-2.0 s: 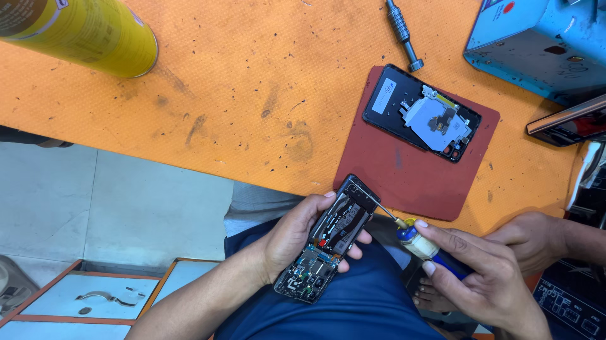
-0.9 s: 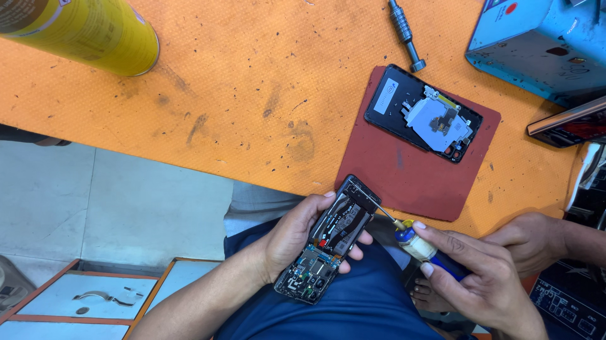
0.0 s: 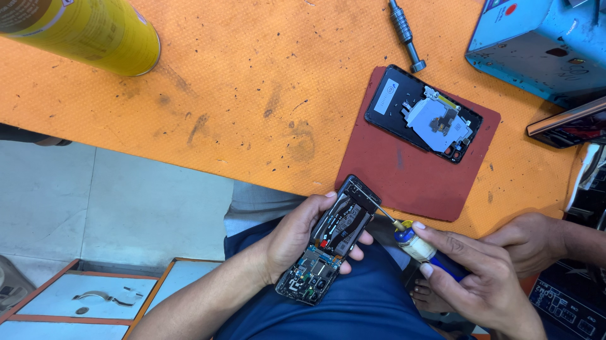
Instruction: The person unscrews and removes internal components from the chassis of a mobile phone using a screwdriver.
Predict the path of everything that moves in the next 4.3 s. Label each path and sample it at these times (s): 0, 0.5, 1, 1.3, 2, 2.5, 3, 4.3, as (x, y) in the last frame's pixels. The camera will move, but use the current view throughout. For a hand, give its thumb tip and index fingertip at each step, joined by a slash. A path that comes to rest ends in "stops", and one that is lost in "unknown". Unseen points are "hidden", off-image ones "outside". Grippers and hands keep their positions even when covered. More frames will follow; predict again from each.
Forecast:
yellow and blue electric screwdriver: (431, 255) (432, 255) (433, 254) (431, 255) (448, 262) (466, 264) (462, 261) (421, 249)
left hand: (328, 193)/(368, 214) (329, 192)/(368, 214) (330, 193)/(369, 213) (329, 192)/(368, 213) (337, 200)/(363, 227) (342, 201)/(364, 232) (342, 199)/(365, 235) (326, 189)/(368, 213)
right hand: (425, 269)/(421, 229) (430, 270)/(424, 229) (430, 268)/(425, 227) (428, 270)/(422, 229) (452, 278)/(442, 235) (468, 282)/(455, 233) (466, 278)/(450, 230) (417, 261)/(410, 221)

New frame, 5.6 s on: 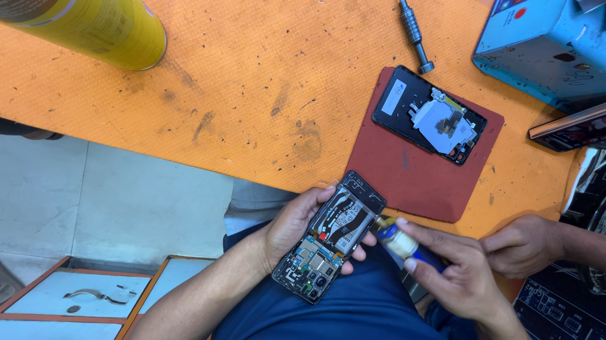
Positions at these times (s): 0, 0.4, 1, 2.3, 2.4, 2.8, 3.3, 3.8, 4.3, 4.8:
yellow and blue electric screwdriver: (414, 250) (431, 248) (430, 251) (452, 264) (453, 262) (465, 261) (466, 264) (461, 266) (443, 257) (433, 255)
left hand: (327, 185)/(370, 209) (330, 185)/(371, 210) (330, 186)/(372, 211) (340, 198)/(368, 224) (341, 199)/(369, 225) (344, 198)/(368, 226) (344, 199)/(367, 228) (343, 199)/(367, 225) (337, 194)/(374, 214) (335, 191)/(373, 210)
right hand: (409, 264)/(403, 224) (427, 262)/(422, 220) (426, 266)/(422, 224) (453, 284)/(444, 236) (455, 284)/(446, 236) (467, 282)/(457, 231) (467, 283)/(455, 234) (464, 285)/(450, 239) (442, 274)/(437, 232) (430, 270)/(425, 230)

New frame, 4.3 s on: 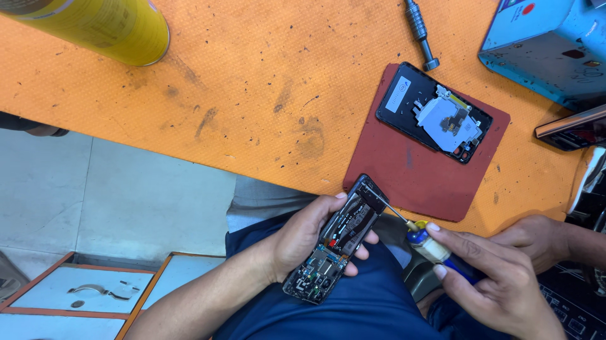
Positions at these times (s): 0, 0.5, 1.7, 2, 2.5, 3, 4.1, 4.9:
yellow and blue electric screwdriver: (445, 256) (434, 255) (438, 255) (436, 255) stops
right hand: (444, 274)/(438, 231) (432, 269)/(426, 229) (434, 270)/(429, 228) (433, 271)/(427, 229) (432, 270)/(425, 229) stops

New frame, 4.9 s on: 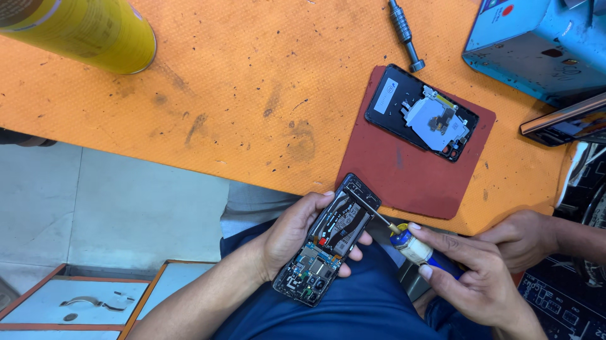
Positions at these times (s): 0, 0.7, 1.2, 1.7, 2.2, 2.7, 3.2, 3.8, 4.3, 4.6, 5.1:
opened black phone chassis: (327, 240) (327, 240) (329, 240) (329, 241) (329, 240) (329, 241) (325, 240) (330, 242) (337, 246) stops
yellow and blue electric screwdriver: (427, 256) (426, 255) (431, 254) (432, 258) (432, 258) (430, 255) (402, 177) (332, 97) stops
left hand: (326, 192)/(368, 210) (328, 193)/(368, 211) (329, 194)/(368, 212) (329, 200)/(367, 216) (328, 198)/(368, 213) (327, 198)/(368, 212) (326, 199)/(363, 219) (334, 204)/(361, 219) (351, 213)/(368, 204) (354, 216)/(370, 204) (357, 216)/(372, 216)
right hand: (428, 269)/(417, 228) (427, 268)/(418, 228) (430, 269)/(420, 227) (434, 272)/(422, 231) (431, 270)/(421, 230) (428, 269)/(418, 230) (393, 194)/(408, 140) (373, 194)/(378, 178) (378, 202)/(384, 190) (378, 210)/(382, 197) (375, 208)/(382, 192)

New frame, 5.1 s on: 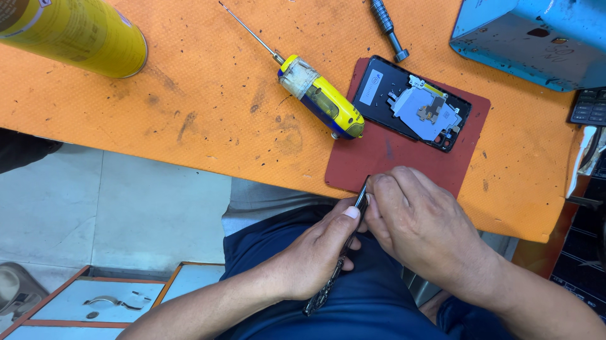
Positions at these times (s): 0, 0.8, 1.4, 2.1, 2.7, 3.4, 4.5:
opened black phone chassis: (341, 247) (337, 241) (311, 215) (315, 142) (316, 138) (316, 138) (343, 178)
yellow and blue electric screwdriver: (320, 96) (320, 96) (317, 89) (452, 195) (400, 280) (386, 174) (435, 225)
left hand: (352, 211)/(372, 212) (336, 202)/(363, 217) (299, 192)/(313, 179) (297, 168)/(280, 123) (292, 277)/(281, 274) (272, 208)/(259, 187) (322, 145)/(380, 133)
right hand: (370, 203)/(375, 187) (401, 215)/(402, 213) (310, 111)/(319, 50) (433, 208)/(447, 160) (404, 304)/(373, 260) (377, 190)/(387, 140) (439, 235)/(439, 184)

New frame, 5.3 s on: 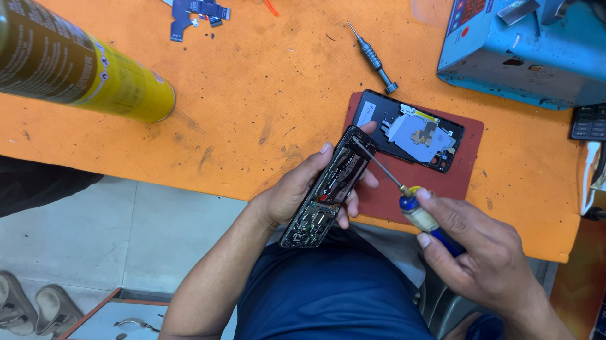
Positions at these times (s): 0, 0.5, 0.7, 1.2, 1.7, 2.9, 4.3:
left hand: (326, 141)/(365, 127) (332, 146)/(370, 131) (333, 146)/(371, 133) (334, 145)/(373, 134) stops

